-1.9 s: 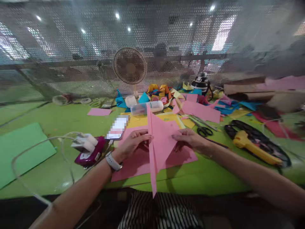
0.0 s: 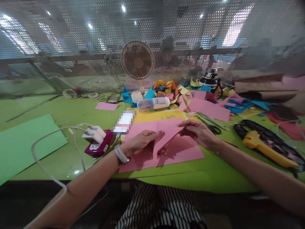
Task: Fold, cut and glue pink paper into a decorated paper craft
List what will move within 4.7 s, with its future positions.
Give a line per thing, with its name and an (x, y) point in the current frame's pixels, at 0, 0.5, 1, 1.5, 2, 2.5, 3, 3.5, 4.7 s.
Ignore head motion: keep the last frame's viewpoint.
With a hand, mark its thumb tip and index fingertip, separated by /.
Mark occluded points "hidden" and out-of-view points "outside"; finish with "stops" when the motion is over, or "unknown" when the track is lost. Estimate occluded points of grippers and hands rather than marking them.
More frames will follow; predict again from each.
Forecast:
folded pink paper: (165, 134) (165, 132) (167, 130) (168, 128) (171, 130) (170, 131) (170, 132) (168, 141) (167, 142)
left hand: (162, 132)/(167, 141) (165, 140)/(169, 140) (164, 143)/(167, 138) (166, 141)/(169, 135) (169, 143)/(171, 132) (168, 144)/(171, 132) (168, 147)/(171, 137) (165, 131)/(165, 134) (164, 131)/(161, 139)
right hand: (185, 127)/(181, 125) (185, 127)/(180, 125) (186, 125)/(180, 120) (187, 123)/(180, 120) (185, 124)/(179, 124) (185, 123)/(179, 126) (186, 122)/(182, 129) (181, 129)/(176, 136) (183, 127)/(180, 135)

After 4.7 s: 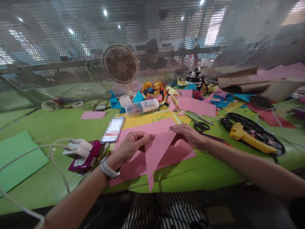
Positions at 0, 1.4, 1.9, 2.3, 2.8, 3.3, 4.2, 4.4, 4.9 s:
folded pink paper: (157, 148) (160, 163) (152, 165) (150, 157) (154, 141) (149, 141) (150, 139) stops
black-handled scissors: (198, 124) (198, 124) (198, 124) (198, 124) (198, 124) (198, 124) (199, 128) (199, 127) (204, 126)
left hand: (153, 137)/(151, 144) (160, 145)/(149, 157) (151, 148)/(142, 159) (137, 141)/(143, 144) (151, 130)/(149, 136) (145, 135)/(146, 134) (143, 134)/(144, 131) stops
right hand: (171, 130)/(170, 138) (175, 146)/(174, 150) (167, 146)/(167, 150) (167, 143)/(172, 148) (166, 143)/(167, 146) (203, 127)/(206, 125) (205, 128)/(207, 126) (203, 129)/(205, 127) (208, 129)/(211, 128)

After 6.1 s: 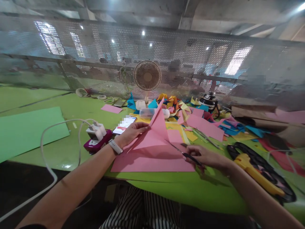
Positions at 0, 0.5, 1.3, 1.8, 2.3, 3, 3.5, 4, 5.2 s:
folded pink paper: (154, 134) (155, 134) (154, 134) (155, 134) (157, 137) (159, 140) (162, 142) stops
left hand: (149, 129)/(150, 127) (150, 130)/(150, 128) (150, 129)/(150, 127) (151, 130)/(151, 128) (152, 131)/(153, 129) (155, 134)/(155, 132) (157, 136)/(157, 134) (157, 136)/(160, 135) (158, 137)/(160, 138)
right hand: (185, 161)/(188, 160) (183, 160)/(188, 160) (183, 157)/(189, 161) (183, 158)/(188, 161) (181, 158)/(187, 161) (181, 158)/(185, 161) (180, 159)/(185, 161) (180, 160)/(186, 160) (177, 162)/(184, 159)

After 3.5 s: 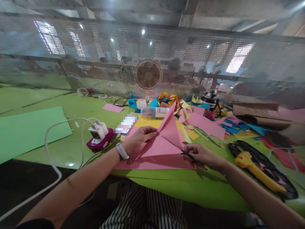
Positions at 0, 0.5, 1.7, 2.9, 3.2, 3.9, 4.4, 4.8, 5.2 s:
folded pink paper: (163, 140) (164, 141) (164, 142) (161, 138) (160, 135) (158, 150) (156, 150) stops
black-handled scissors: (182, 151) (183, 153) (183, 154) (191, 147) (209, 137) (215, 142) stops
left hand: (158, 134)/(159, 132) (159, 134)/(161, 134) (160, 135)/(162, 136) (156, 131)/(158, 130) (155, 131)/(155, 130) (157, 142)/(160, 141) (158, 141)/(160, 139) (154, 142)/(154, 142) (153, 140)/(152, 141)
right hand: (181, 157)/(186, 158) (181, 158)/(188, 158) (179, 160)/(186, 157) (192, 153)/(195, 154) (209, 139)/(216, 143) (209, 133)/(211, 126) (168, 152)/(164, 152) (166, 147)/(166, 149) (162, 146)/(164, 150)

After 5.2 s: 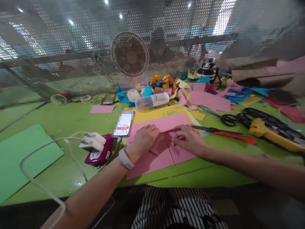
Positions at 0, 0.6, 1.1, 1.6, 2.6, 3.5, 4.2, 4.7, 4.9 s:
left hand: (159, 134)/(158, 135) (159, 131)/(159, 133) (160, 131)/(159, 133) (159, 136)/(159, 136) (158, 145)/(164, 136) (157, 149)/(163, 139) (168, 155)/(167, 144) (173, 163)/(166, 141) (173, 164)/(166, 141)
right hand: (171, 138)/(174, 141) (186, 145)/(172, 134) (181, 138)/(175, 137) (172, 136)/(176, 140) (173, 136)/(176, 139) (173, 135)/(177, 139) (174, 135)/(178, 139) (170, 151)/(167, 135) (175, 161)/(168, 139)

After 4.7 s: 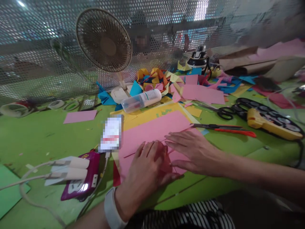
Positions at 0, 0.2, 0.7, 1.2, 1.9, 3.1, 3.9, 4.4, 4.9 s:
folded pink paper: (168, 154) (168, 154) (169, 154) (171, 155) (174, 156) (171, 156) (173, 164) (168, 161) (165, 157)
left hand: (180, 178)/(166, 149) (179, 179)/(166, 150) (177, 178)/(168, 149) (177, 179)/(169, 150) (180, 153)/(171, 163) (174, 160)/(168, 166) (168, 185)/(161, 149) (164, 181)/(160, 152) (161, 159)/(160, 160)
right hand: (174, 164)/(167, 143) (180, 174)/(168, 147) (183, 175)/(168, 148) (189, 175)/(172, 148) (196, 179)/(175, 149) (177, 159)/(187, 154) (192, 175)/(207, 171) (176, 171)/(186, 175) (176, 156)/(171, 151)

